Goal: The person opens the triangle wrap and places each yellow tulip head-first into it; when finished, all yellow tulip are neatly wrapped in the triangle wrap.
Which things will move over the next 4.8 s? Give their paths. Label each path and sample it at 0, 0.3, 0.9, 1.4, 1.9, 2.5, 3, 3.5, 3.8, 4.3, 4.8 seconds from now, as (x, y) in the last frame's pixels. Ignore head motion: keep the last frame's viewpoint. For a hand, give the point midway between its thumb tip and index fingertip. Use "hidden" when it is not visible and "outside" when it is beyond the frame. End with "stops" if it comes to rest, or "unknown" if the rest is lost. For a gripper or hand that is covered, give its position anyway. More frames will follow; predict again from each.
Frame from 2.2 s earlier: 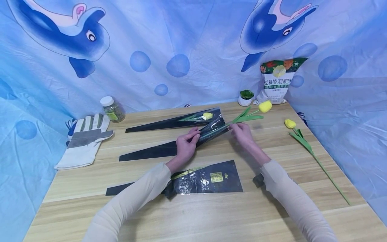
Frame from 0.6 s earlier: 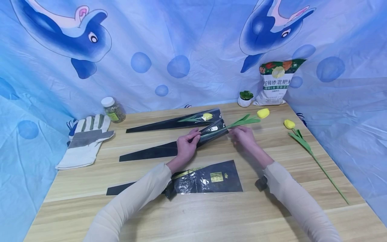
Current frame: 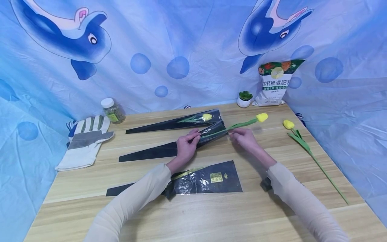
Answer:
yellow tulip with green stem: (233, 127) (234, 129) (231, 133) (231, 133) (231, 133) (231, 132) (231, 132) (227, 133) (223, 134) (217, 137) (209, 139)
right hand: (229, 134) (228, 136) (231, 137) (248, 128) (245, 130) (246, 129) (246, 126) (241, 128) (238, 129) (230, 133) (226, 135)

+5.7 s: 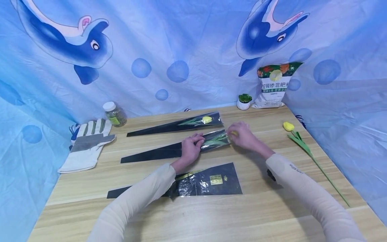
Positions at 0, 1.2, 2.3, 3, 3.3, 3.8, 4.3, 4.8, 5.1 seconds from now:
yellow tulip with green stem: (207, 142) (206, 142) (199, 144) (196, 145) (194, 139) stops
black and clear triangle wrap: (179, 150) (179, 150) (179, 149) (180, 149) (181, 146) (181, 145) (182, 141) stops
left hand: (201, 140) (201, 140) (201, 139) (202, 138) (202, 137) (203, 135) (210, 157) (213, 173) (213, 172)
right hand: (226, 136) (234, 136) (224, 139) (224, 139) (229, 137) (238, 140) (247, 146) (248, 153) (249, 153)

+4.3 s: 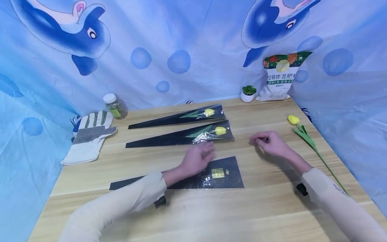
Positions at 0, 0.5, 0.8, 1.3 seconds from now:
black triangle wrap with gold label: (186, 179) (186, 179) (184, 175) (184, 171)
left hand: (211, 152) (215, 168) (215, 167) (215, 163)
right hand: (250, 141) (251, 148) stops

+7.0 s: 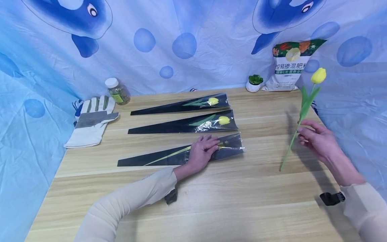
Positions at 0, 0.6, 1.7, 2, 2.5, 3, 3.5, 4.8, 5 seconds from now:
yellow tulip with green stem: (301, 119) (302, 113) (272, 123) (268, 126) (262, 129) (258, 131) (256, 135) (253, 138) (251, 138)
right hand: (299, 127) (293, 120) (264, 127) (259, 130) (253, 134) (250, 135) (248, 139) (247, 147) (247, 147)

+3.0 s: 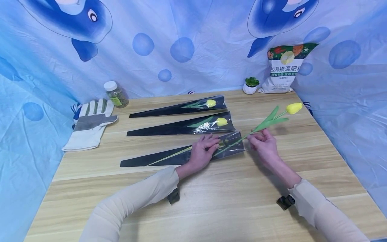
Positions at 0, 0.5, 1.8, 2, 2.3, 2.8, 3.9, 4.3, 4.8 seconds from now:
yellow tulip with green stem: (255, 131) (253, 136) (250, 139) (248, 139) (246, 140) (248, 143) (248, 143) (247, 143) (244, 144)
right hand: (247, 135) (245, 140) (245, 147) (244, 148) (243, 149) (264, 140) (265, 138) (264, 138) (261, 140)

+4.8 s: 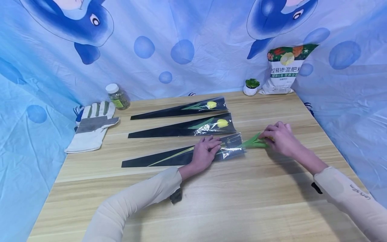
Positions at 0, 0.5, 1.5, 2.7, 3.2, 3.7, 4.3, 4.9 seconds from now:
yellow tulip with green stem: (244, 145) (236, 147) (223, 149) (217, 149) (212, 150) (211, 151) (212, 152) (208, 153)
right hand: (261, 141) (252, 143) (244, 147) (247, 145) (247, 144) (245, 145) (242, 148) (240, 146)

